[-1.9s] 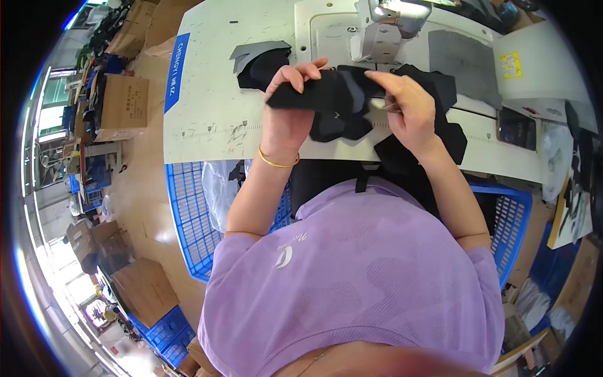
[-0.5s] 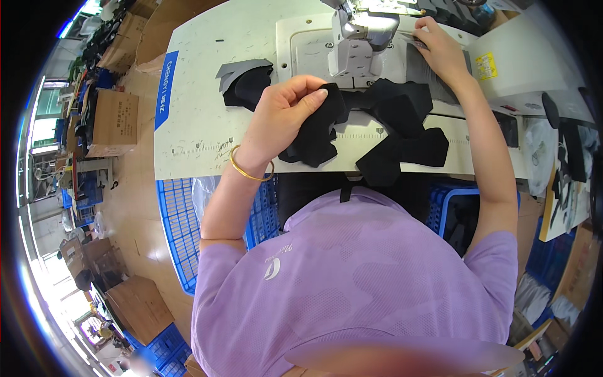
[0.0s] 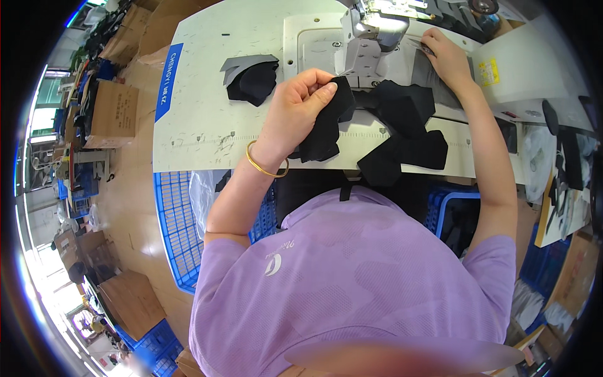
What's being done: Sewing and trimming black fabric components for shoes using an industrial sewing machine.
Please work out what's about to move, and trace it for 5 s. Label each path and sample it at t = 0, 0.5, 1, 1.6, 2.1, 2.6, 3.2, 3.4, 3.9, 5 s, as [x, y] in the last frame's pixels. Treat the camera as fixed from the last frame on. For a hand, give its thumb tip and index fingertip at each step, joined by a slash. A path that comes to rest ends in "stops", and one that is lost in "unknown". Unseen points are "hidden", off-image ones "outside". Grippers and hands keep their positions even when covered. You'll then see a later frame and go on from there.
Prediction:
metal thread snips: [423, 47] [446, 32] [411, 95] [400, 98] [398, 102] [401, 114] [394, 117] [394, 112] [393, 70] [392, 41]
black fabric shoe panel: [328, 118] [336, 126] [361, 138] [360, 140] [363, 141] [359, 137] [357, 138] [355, 133] [343, 89] [333, 55]
gray fabric strip: hidden [422, 48] [330, 103] [316, 111] [319, 106] [318, 100] [317, 99] [316, 95] [310, 42] [313, 3]
left hand: [335, 85]/[339, 86] [344, 93]/[344, 93] [360, 100]/[363, 92] [356, 91]/[358, 88] [354, 92]/[358, 93] [349, 86]/[354, 86] [349, 84]/[353, 86] [350, 82]/[352, 84] [351, 35]/[352, 58] [350, 16]/[350, 14]
right hand: [423, 49]/[422, 41] [447, 36]/[444, 26] [384, 95]/[386, 98] [370, 99]/[375, 100] [372, 98]/[377, 107] [382, 111]/[376, 108] [376, 111]/[373, 113] [376, 108]/[372, 112] [370, 69]/[365, 75] [372, 39]/[363, 57]

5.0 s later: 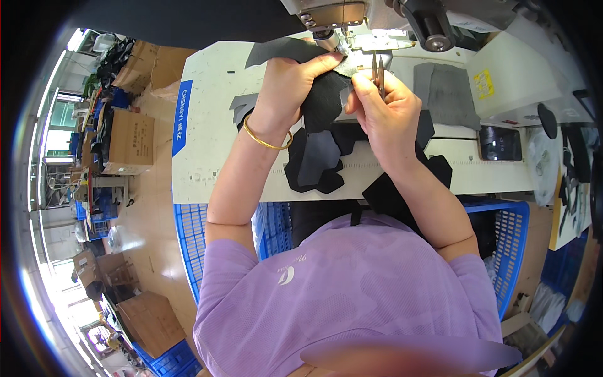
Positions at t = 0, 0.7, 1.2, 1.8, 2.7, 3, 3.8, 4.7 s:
metal thread snips: [379, 75] [373, 75] [372, 84] [368, 90] [359, 106] [359, 113] [411, 177] [437, 127]
black fabric shoe panel: [323, 100] [312, 97] [313, 79] [316, 74] [304, 75] [305, 129] [259, 123] [259, 123]
gray fabric strip: [300, 50] [298, 43] hidden hidden [275, 39] [268, 87] [250, 102] [250, 102]
black fabric shoe panel: [386, 193] [386, 193] [386, 193] [386, 193] [386, 193] [386, 193] [376, 186] [339, 121]
stack of black fabric panels: [425, 128] [425, 128] [425, 128] [425, 128] [425, 128] [425, 128] [425, 128] [398, 125]
left hand: [337, 56]/[338, 52] [332, 61]/[336, 58] [332, 45]/[336, 41] [333, 44]/[336, 35] [304, 44]/[308, 45] [299, 95]/[301, 95] [361, 210]/[365, 185] [340, 122]/[320, 96]
right hand: [359, 77]/[354, 95] [352, 75]/[346, 91] [351, 86]/[340, 92] [347, 96]/[337, 101] [365, 105]/[351, 112] [349, 117]/[362, 102] [402, 175]/[408, 166] [421, 130]/[419, 132]

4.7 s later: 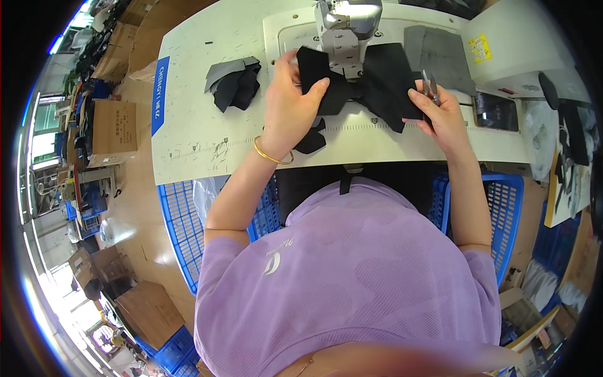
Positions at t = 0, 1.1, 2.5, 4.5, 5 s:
metal thread snips: [430, 89] [419, 31] [396, 71] [393, 89] [393, 90]
black fabric shoe panel: [322, 80] [342, 103] [343, 73] [341, 124] [341, 128]
gray fabric strip: hidden hidden [333, 83] [313, 85] [309, 87]
stack of black fabric panels: [388, 83] [423, 89] stops
left hand: [324, 83]/[301, 57] [344, 79]/[341, 78] [338, 67]/[337, 59] [337, 76]/[342, 78] [336, 76]/[339, 78]
right hand: [413, 90]/[410, 94] [417, 32]/[417, 24] [370, 78]/[366, 76] [361, 92]/[364, 94] [359, 95]/[363, 93]

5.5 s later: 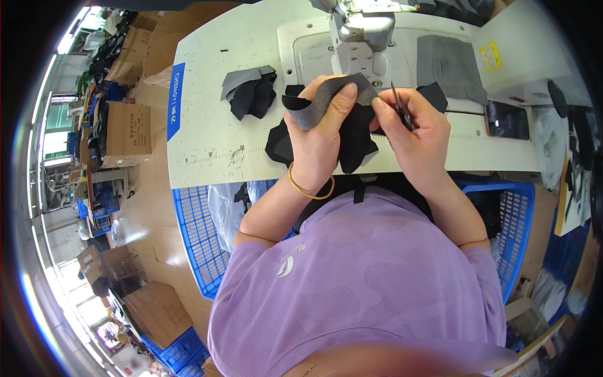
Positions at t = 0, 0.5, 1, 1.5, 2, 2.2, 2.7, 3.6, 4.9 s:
metal thread snips: [401, 107] [387, 55] [387, 42] [381, 41] [387, 38] [386, 39] [381, 39] [379, 59] [370, 94]
black fabric shoe panel: [356, 138] [330, 87] [326, 72] [318, 69] [315, 70] [315, 70] [309, 63] [311, 44] [323, 70]
gray fabric strip: [326, 96] [309, 37] [305, 17] [303, 13] [305, 13] [305, 12] [301, 10] hidden [284, 34]
left hand: [352, 87]/[354, 86] [337, 39]/[333, 31] [335, 26]/[335, 20] [341, 28]/[343, 27] [337, 30]/[341, 22] [339, 33]/[341, 23] [332, 26]/[336, 19] [331, 13]/[331, 2] [311, 28]/[306, 21]
right hand: [375, 105]/[375, 106] [360, 55]/[359, 63] [362, 40]/[356, 50] [360, 41]/[355, 56] [369, 41]/[354, 56] [365, 39]/[354, 60] [358, 40]/[350, 62] [357, 63]/[345, 70] [364, 96]/[367, 92]

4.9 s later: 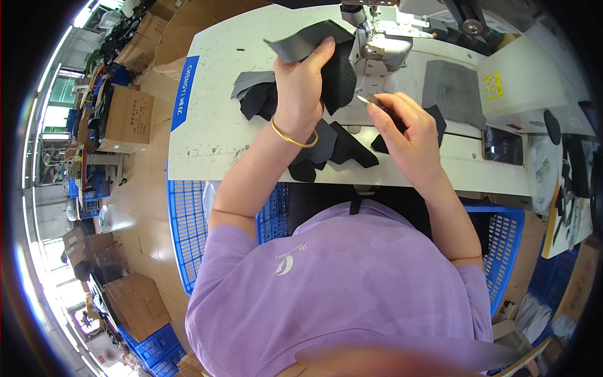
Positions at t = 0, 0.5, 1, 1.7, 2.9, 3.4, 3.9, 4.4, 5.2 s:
metal thread snips: [379, 107] hidden hidden [361, 110] [351, 173] [439, 61] [468, 68] [406, 117] [399, 119]
black fabric shoe panel: [338, 80] [354, 96] [349, 103] [267, 100] [257, 86] stops
gray fabric strip: [306, 41] [317, 62] [313, 72] [250, 68] [258, 63] stops
black fabric shoe panel: [352, 148] [352, 148] [352, 148] [352, 148] [331, 134] [345, 169] [346, 136] [371, 146] [368, 152]
gray fabric strip: hidden hidden hidden hidden hidden hidden [439, 79] [335, 119] [328, 118]
left hand: [332, 39]/[328, 31] [339, 57]/[332, 54] [334, 68]/[329, 65] [262, 91]/[248, 82] [319, 101]/[329, 106] [365, 146]/[369, 145] [350, 112]/[350, 110] [365, 115]/[370, 101] [368, 111]/[374, 107]
right hand: [374, 109]/[376, 106] [368, 63]/[354, 69] [360, 72]/[355, 78] [357, 116]/[357, 117] [354, 157]/[349, 150] [435, 64]/[435, 53] [459, 70]/[459, 65] [380, 114]/[382, 122] [374, 114]/[379, 122]

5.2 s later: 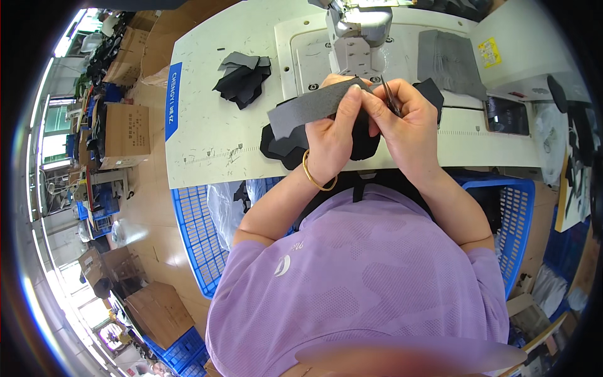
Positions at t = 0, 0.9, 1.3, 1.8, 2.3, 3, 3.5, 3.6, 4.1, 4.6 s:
metal thread snips: [391, 98] [399, 103] [409, 106] [397, 115] [391, 76] [385, 41] [386, 39] [383, 36] [395, 38] [377, 37]
black fabric shoe panel: [364, 137] [358, 137] [354, 133] [357, 135] [342, 105] [325, 65] [320, 64] [318, 62] [312, 66] [307, 64]
gray fabric strip: [314, 107] [315, 93] [310, 92] [313, 93] [297, 60] [289, 14] [286, 11] [285, 10] [300, 10] [300, 7]
left hand: [356, 93]/[363, 88] [349, 84]/[352, 84] [344, 80]/[346, 81] [344, 79]/[346, 81] [337, 51]/[339, 55] [333, 16]/[335, 16] [334, 17]/[335, 19] [332, 15]/[334, 18] [334, 26]/[339, 29] [327, 27]/[331, 24]
right hand: [363, 96]/[370, 103] [370, 100]/[374, 106] [386, 99]/[379, 106] [370, 106]/[373, 105] [361, 72]/[363, 79] [356, 38]/[353, 49] [357, 37]/[353, 49] [355, 35]/[352, 48] [373, 37]/[358, 45] [352, 36]/[347, 61]

